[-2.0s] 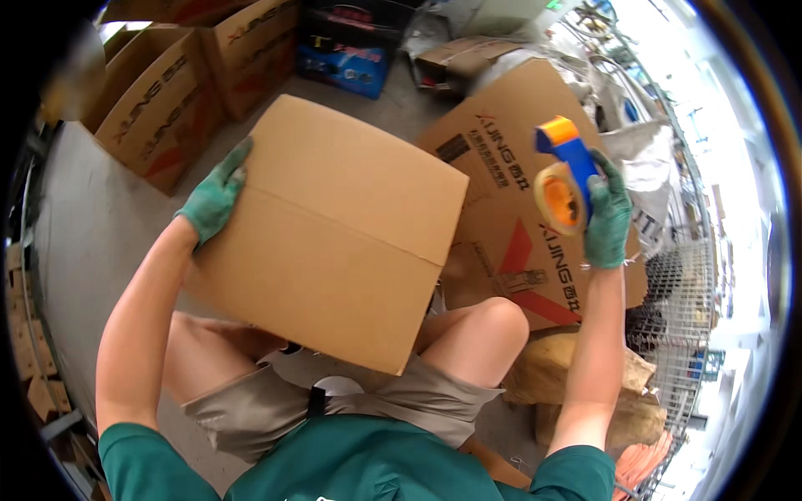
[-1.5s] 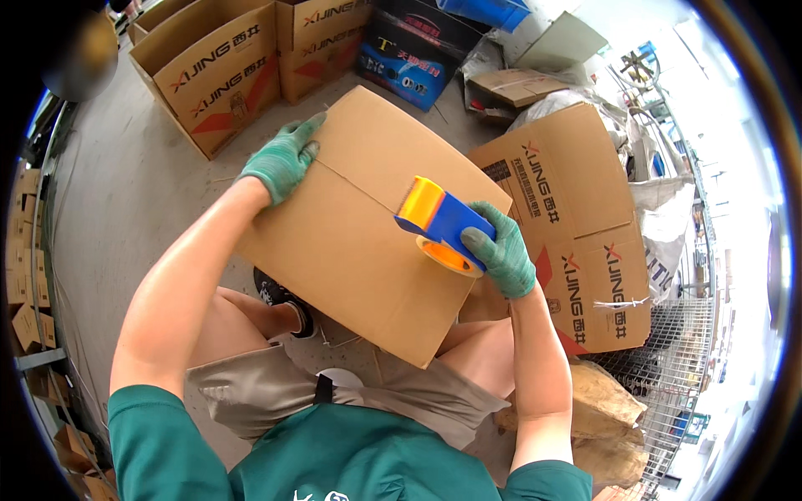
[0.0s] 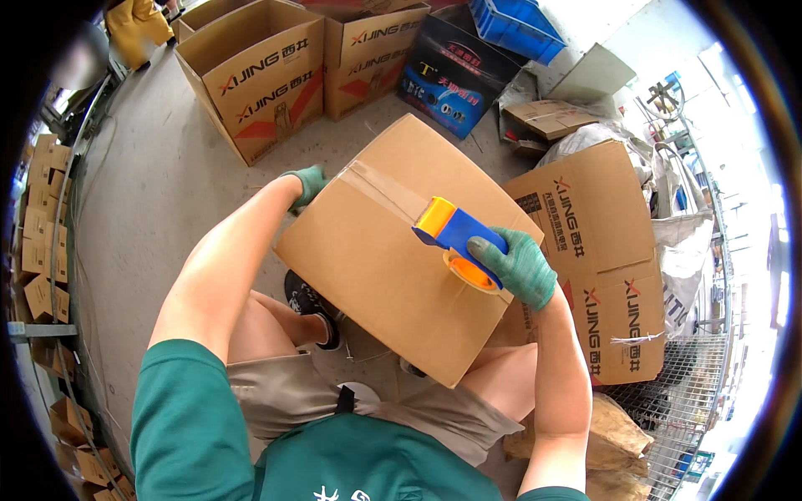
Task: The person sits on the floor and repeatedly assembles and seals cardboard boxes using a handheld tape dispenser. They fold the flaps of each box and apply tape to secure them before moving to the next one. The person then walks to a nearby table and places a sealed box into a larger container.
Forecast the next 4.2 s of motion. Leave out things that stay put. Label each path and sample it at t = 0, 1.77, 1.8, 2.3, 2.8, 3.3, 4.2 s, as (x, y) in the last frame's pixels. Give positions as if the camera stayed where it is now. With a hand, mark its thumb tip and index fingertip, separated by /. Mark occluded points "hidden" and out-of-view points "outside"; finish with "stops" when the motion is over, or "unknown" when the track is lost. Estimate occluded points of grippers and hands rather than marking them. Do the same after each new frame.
blue and orange tape dispenser: (461, 242) (668, 289) (669, 285) (666, 301) stops
brown XIJING cardboard box: (407, 248) (469, 254) (471, 253) (415, 249) (426, 192) (343, 158) (280, 118)
left hand: (333, 188)/(333, 185) (503, 322)/(511, 310) (503, 318)/(516, 308) (375, 175)/(352, 141) (269, 97)/(291, 96) (295, 213)/(279, 176) (269, 216)/(273, 211)
right hand: (470, 245)/(472, 252) (661, 298)/(674, 283) (664, 295)/(678, 282) (612, 285)/(618, 277) (512, 286)/(524, 247) (439, 278)/(445, 239) (392, 274)/(379, 247)

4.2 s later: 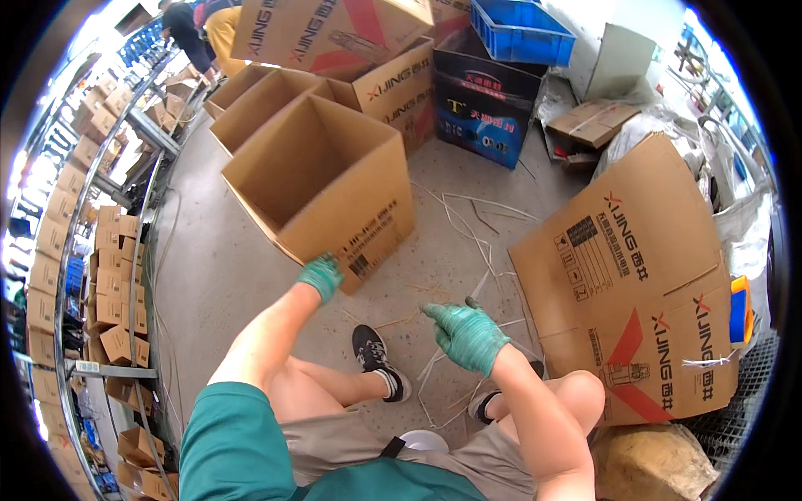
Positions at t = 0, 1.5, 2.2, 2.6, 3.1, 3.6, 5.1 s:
brown XIJING cardboard box: (323, 190) (301, 159) stops
brown XIJING cardboard box: (627, 288) (646, 313) (613, 340) (593, 210) (523, 154) (469, 285) (453, 304)
left hand: (334, 280)/(338, 275) (414, 340)/(421, 323) (638, 384)/(655, 368) (421, 116)/(425, 90) (296, 199)/(323, 186) (420, 310)/(428, 306) (348, 203)/(357, 154)
right hand: (443, 334)/(429, 308) (715, 324)/(724, 308) (662, 424)/(677, 407) unknown

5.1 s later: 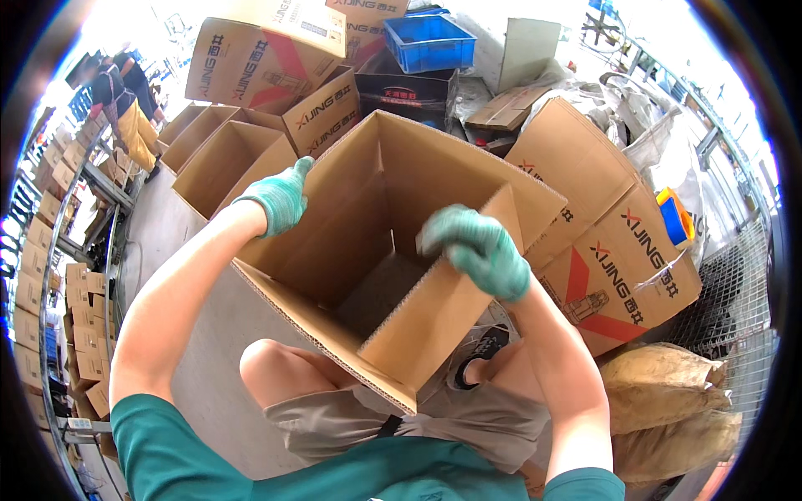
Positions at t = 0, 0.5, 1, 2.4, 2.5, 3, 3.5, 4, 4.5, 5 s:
blue and orange tape dispenser: (675, 218) (675, 218) (675, 218) (675, 218) (675, 218) (675, 218) (657, 193) (455, 257) (463, 262) (461, 262)
brown XIJING cardboard box: (395, 257) (407, 260) (399, 266) (401, 272) (398, 272) (402, 278) (408, 276) (402, 275) (392, 272) (392, 272)
left hand: (300, 199)/(302, 163) (386, 279)/(380, 233) (257, 242)/(271, 243) (336, 210)/(333, 194) (336, 213)/(333, 194) (330, 227)/(334, 202) (336, 226)/(337, 200) (345, 222)/(343, 200) (400, 225)/(416, 259) (419, 239)/(427, 243)
right hand: (452, 257)/(437, 251) (411, 242)/(409, 206) (399, 263)/(395, 234) (470, 274)/(472, 254) (469, 276)/(471, 254) (638, 211)/(652, 198) (656, 197)/(664, 179) (462, 256)/(465, 239) (469, 266)/(478, 265) (467, 266)/(474, 265)

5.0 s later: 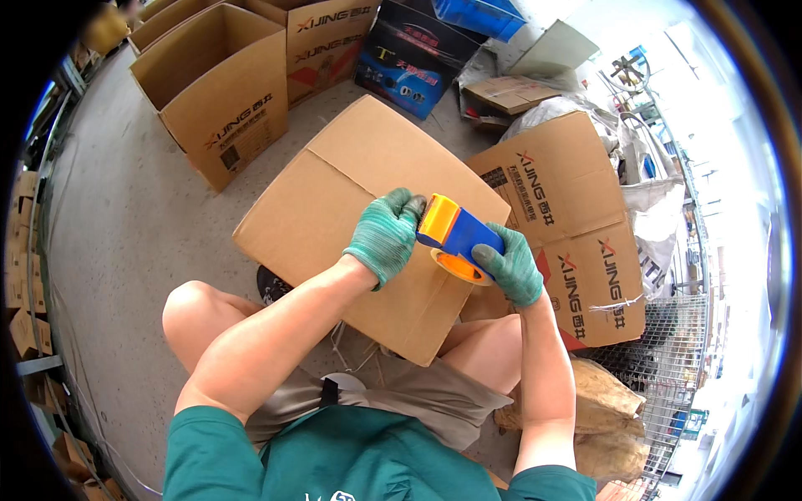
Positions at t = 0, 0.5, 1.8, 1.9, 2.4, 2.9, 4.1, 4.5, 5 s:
blue and orange tape dispenser: (459, 239) (440, 227) (496, 299) (490, 296) (624, 255) (647, 251) (649, 267) stops
brown XIJING cardboard box: (376, 228) (376, 228) (413, 239) (415, 234) (430, 234) (391, 231) (365, 167) (294, 142) (256, 113)
left hand: (418, 199)/(422, 206) (281, 121)/(287, 130) (358, 241)/(387, 205) (403, 276)/(436, 246) (474, 302)/(468, 291) (334, 170)/(318, 127) (331, 253)/(324, 233) (316, 268)/(321, 262) (254, 195)/(253, 178)
right hand: (471, 250)/(469, 246) (449, 238)/(459, 243) (490, 310)/(496, 288) (482, 306)/(489, 288) (611, 265)/(626, 246) (640, 257)/(657, 250) (418, 259)/(416, 238) (327, 251)/(316, 213) (484, 224)/(491, 198)

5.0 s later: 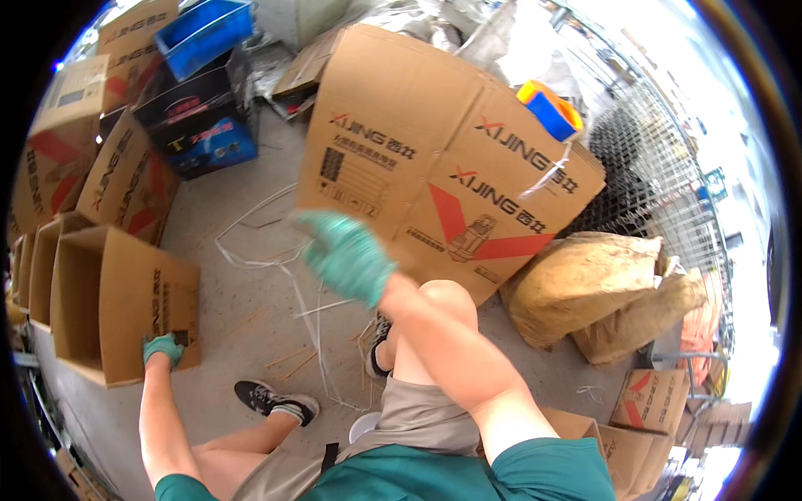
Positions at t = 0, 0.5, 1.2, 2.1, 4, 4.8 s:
brown XIJING cardboard box: (123, 304) (104, 303) stops
brown XIJING cardboard box: (439, 163) (439, 163) (445, 177) (245, 136) (217, 339) (258, 306)
left hand: (181, 350)/(172, 336) (371, 167)/(382, 128) (483, 127)/(494, 96) (56, 295)/(51, 273) (92, 274)/(84, 284) (236, 347)/(204, 295)
right hand: (314, 244)/(297, 216) (551, 127)/(559, 119) (555, 126)/(557, 117) (524, 175)/(534, 147) (352, 389)/(343, 406) (275, 271)/(246, 228)

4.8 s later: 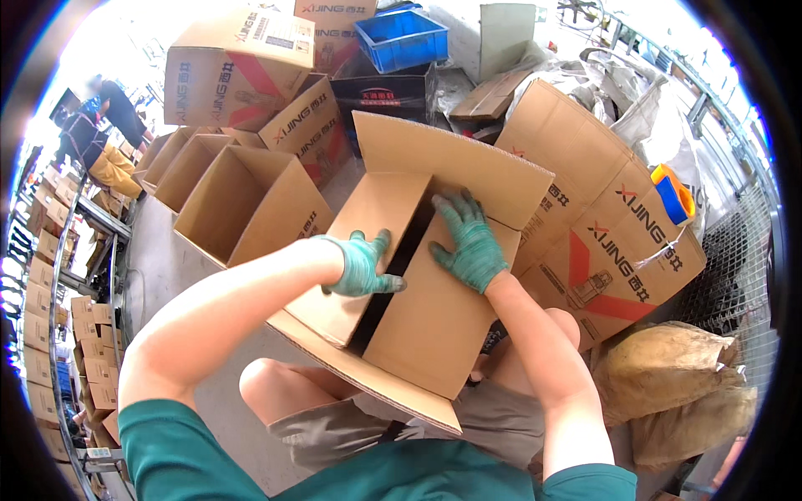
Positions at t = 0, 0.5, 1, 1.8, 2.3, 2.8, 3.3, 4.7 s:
blue and orange tape dispenser: (673, 194) (673, 194) (673, 194) (673, 194) (670, 189) (494, 220) (439, 274) (415, 268)
brown XIJING cardboard box: (407, 269) (405, 275) (410, 268) (410, 286) (411, 291) (399, 290) (395, 290) (386, 288)
left hand: (391, 281)/(375, 237) (276, 316)/(285, 286) (362, 244)/(339, 203) (336, 242)/(332, 216) (329, 249)/(333, 225) (334, 246)/(336, 223) (332, 237)/(329, 219) (334, 249)/(325, 214)
right hand: (439, 245)/(431, 204) (424, 267)/(411, 244) (524, 151)/(525, 141) (475, 293)/(479, 265) (671, 195)/(685, 174) (527, 208)/(524, 185) (447, 266)/(449, 260) (420, 269)/(430, 262)

